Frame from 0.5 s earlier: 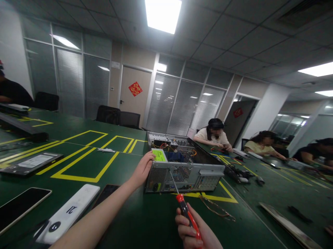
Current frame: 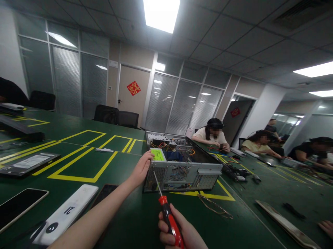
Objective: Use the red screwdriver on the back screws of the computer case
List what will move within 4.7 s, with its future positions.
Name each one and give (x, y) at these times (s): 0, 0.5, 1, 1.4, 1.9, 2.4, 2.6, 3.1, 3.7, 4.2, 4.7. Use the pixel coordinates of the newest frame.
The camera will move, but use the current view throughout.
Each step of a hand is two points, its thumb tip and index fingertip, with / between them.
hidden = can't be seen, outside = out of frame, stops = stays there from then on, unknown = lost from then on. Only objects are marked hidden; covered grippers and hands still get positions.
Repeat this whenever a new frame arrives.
right hand: (168, 202)/(160, 216) (169, 199)/(161, 213) (169, 201)/(162, 214) (167, 203)/(160, 218) (169, 200)/(162, 213) (168, 200)/(162, 213) (164, 200)/(154, 208) (166, 202)/(156, 209) (167, 203)/(158, 210) (167, 201)/(159, 209) (167, 201)/(160, 208)

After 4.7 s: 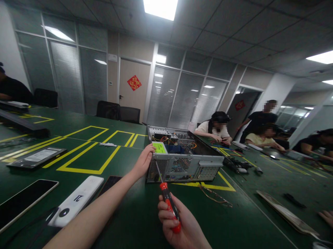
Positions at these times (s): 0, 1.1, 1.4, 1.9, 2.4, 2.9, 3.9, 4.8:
red and black screwdriver: (165, 192) (164, 193) (164, 192) (165, 193) (171, 193) (172, 192) (175, 190) (188, 185)
right hand: (169, 191)/(163, 196) (169, 190)/(160, 196) (167, 192)/(162, 199) (168, 191)/(166, 200) (174, 191)/(169, 197) (174, 191)/(170, 196) (180, 190)/(169, 190) (193, 194)/(201, 180)

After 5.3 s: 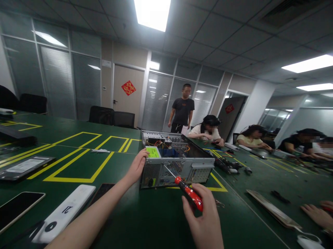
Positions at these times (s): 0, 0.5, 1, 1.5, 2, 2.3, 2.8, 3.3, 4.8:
red and black screwdriver: (182, 185) (181, 187) (181, 189) (181, 188) (179, 189) (180, 189) (180, 189) (180, 189) (184, 192)
right hand: (187, 199)/(191, 187) (194, 201)/(197, 184) (189, 201)/(196, 184) (186, 201)/(195, 186) (186, 204)/(192, 187) (184, 205)/(190, 190) (186, 203)/(187, 189) (184, 205)/(184, 194) (192, 205)/(194, 198)

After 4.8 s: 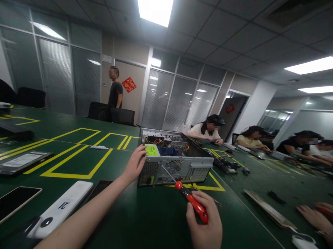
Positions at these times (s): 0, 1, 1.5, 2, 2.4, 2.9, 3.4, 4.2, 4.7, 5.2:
red and black screwdriver: (183, 190) (187, 188) (187, 189) (189, 188) (187, 186) (185, 186) (177, 190) (182, 187) (172, 194) (184, 186)
left hand: (145, 158)/(148, 154) (156, 164)/(158, 163) (158, 164)/(161, 164) (158, 169)/(161, 155) (141, 153)/(145, 151) (143, 157)/(147, 150) (143, 158)/(147, 153) stops
right hand: (190, 203)/(192, 197) (199, 193)/(198, 191) (200, 193)/(198, 192) (203, 192)/(200, 191) (198, 194)/(198, 191) (193, 196)/(195, 191) (181, 207)/(181, 196) (192, 188)/(189, 190) (177, 200)/(174, 205) (185, 196)/(186, 193)

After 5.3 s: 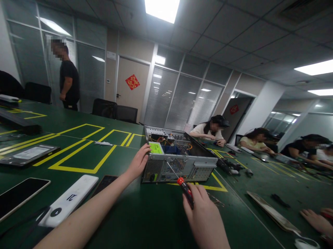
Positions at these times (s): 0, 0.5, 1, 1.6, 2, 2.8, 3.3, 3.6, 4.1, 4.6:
red and black screwdriver: (183, 185) (186, 184) (176, 185) (179, 180) (181, 187) (176, 191) stops
right hand: (186, 195)/(185, 186) (198, 185)/(193, 181) (177, 200)/(175, 187) (179, 186)/(181, 184) (185, 194)/(181, 205) (182, 192)/(174, 197) (181, 191)/(172, 194) (180, 193)/(174, 199) (181, 192)/(177, 198) (181, 192)/(178, 197)

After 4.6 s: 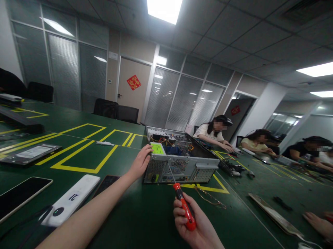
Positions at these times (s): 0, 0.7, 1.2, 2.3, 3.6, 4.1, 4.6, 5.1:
red and black screwdriver: (179, 192) (179, 191) (177, 191) (169, 200) (162, 192) (162, 189) (151, 193) (157, 195)
right hand: (183, 193)/(180, 198) (183, 192)/(176, 197) (181, 192)/(174, 198) (174, 198)/(166, 207) (168, 192)/(158, 198) (174, 200)/(159, 202) (161, 220)/(147, 199) (161, 212)/(152, 211)

